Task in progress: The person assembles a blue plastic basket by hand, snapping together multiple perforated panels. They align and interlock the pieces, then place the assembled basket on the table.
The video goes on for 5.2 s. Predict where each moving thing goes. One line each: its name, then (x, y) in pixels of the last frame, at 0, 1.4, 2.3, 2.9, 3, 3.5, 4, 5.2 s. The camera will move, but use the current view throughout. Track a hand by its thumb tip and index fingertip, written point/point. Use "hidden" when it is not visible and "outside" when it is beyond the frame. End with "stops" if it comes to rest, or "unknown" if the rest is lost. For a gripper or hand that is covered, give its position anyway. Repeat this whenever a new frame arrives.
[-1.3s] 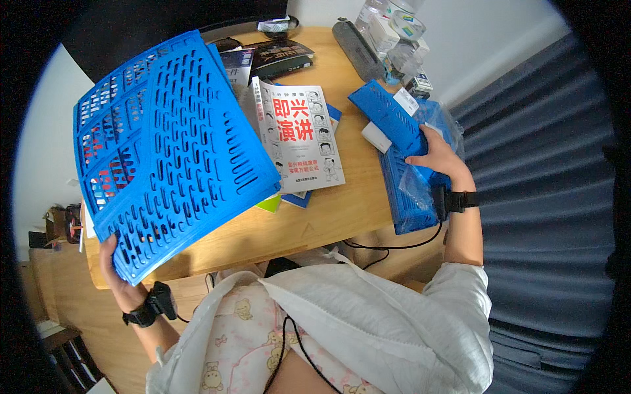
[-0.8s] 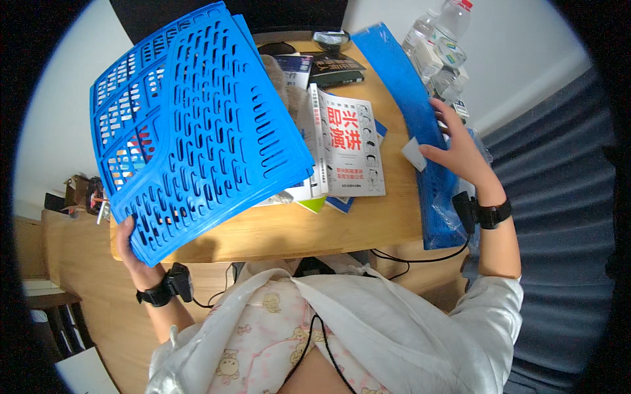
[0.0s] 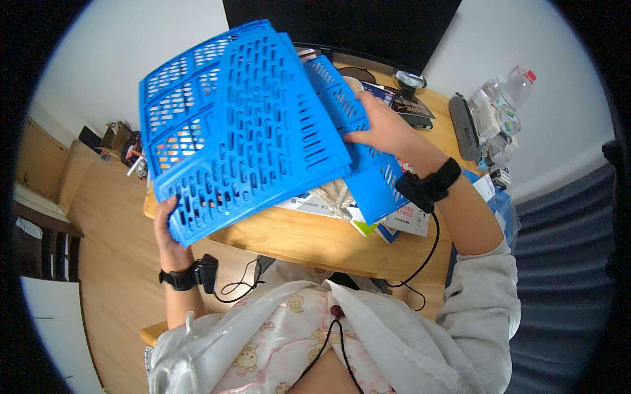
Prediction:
stack of blue L-shaped divider panels: (264, 148) (328, 163) (321, 168) (314, 167) (317, 167) (342, 163) (399, 207) (451, 246)
large rectangular blue perforated panels: (209, 108) (277, 108) (276, 114) (274, 114) (275, 115) (291, 95) (373, 132) (452, 186)
narrow blue slotted panel: (357, 143) (439, 109) (391, 130) (373, 131) (394, 124) (420, 130) hidden hidden
left hand: (170, 195)/(179, 175) (232, 193)/(240, 168) (236, 191)/(242, 169) (237, 193)/(244, 168) (235, 194)/(241, 170) (219, 195)/(231, 165) (274, 205)/(282, 175) (342, 197)/(357, 179)
right hand: (346, 135)/(357, 102) (470, 94)/(458, 89) (419, 110)/(402, 107) (399, 111)/(386, 105) (417, 105)/(404, 99) (429, 112)/(415, 105) (448, 169)/(432, 151) (492, 239)/(493, 221)

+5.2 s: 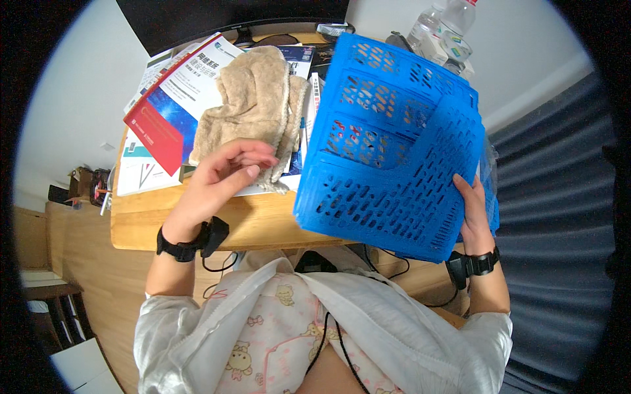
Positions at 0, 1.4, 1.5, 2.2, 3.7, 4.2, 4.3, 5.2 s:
stack of blue L-shaped divider panels: (414, 197) (257, 128) (258, 126) (267, 124) stops
large rectangular blue perforated panels: (394, 133) (224, 81) (223, 80) (221, 75) stops
plastic-wrapped pack of blue panels: (490, 192) (490, 192) (490, 192) (449, 177) (456, 202) (456, 209) (456, 209) (511, 227)
left hand: (257, 170)/(270, 147) (217, 187)/(216, 148) (216, 187)/(216, 147) (216, 182)/(208, 145) (424, 189)/(449, 156) (451, 220)/(460, 185) (459, 227)/(468, 188) (475, 167)/(484, 140)
right hand: (456, 176)/(452, 157) (417, 128)/(416, 104) (444, 139)/(445, 118) (483, 174)/(487, 188) (489, 220)/(483, 219) (489, 224)/(482, 219) (489, 222)/(481, 217) (527, 266)/(525, 262)

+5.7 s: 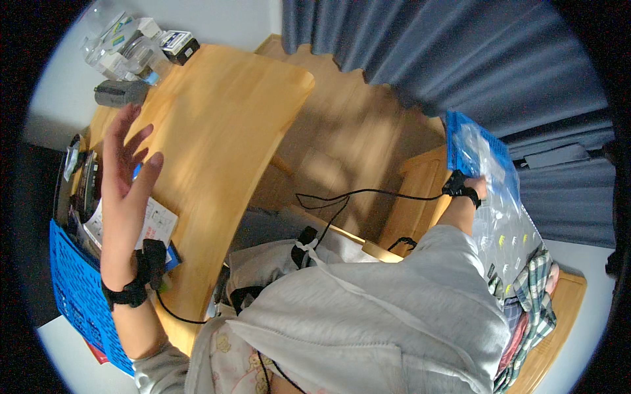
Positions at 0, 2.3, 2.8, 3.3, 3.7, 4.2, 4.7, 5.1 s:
stack of blue L-shaped divider panels: (89, 291) (89, 291) (89, 291) (89, 291) (108, 303) (113, 305) (126, 263) (159, 194)
large rectangular blue perforated panels: (67, 281) (67, 281) (67, 281) (67, 281) (83, 297) (86, 297) (87, 272) (98, 212)

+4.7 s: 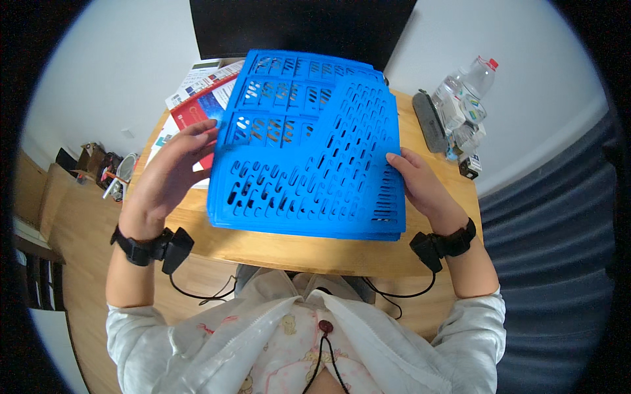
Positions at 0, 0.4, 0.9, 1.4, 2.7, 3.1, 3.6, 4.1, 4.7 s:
stack of blue L-shaped divider panels: (340, 177) (401, 203) (461, 270) (453, 264) (457, 258) (458, 260) (454, 263) (461, 264) (464, 264)
large rectangular blue perforated panels: (306, 118) (372, 140) (454, 222) (446, 225) stops
left hand: (198, 131)/(217, 123) (282, 159)/(298, 142) (414, 237)/(418, 223) (424, 238)/(421, 233) (432, 246)/(429, 239) (446, 255)/(439, 234) (462, 251)/(450, 237) (464, 261)/(452, 240) (468, 263)/(457, 245)
right hand: (388, 151)/(377, 150) (447, 186)/(436, 176) (489, 264)/(483, 253) (479, 255)/(472, 249) (479, 248)/(476, 240) (490, 253)/(489, 249) (484, 266)/(482, 264) stops

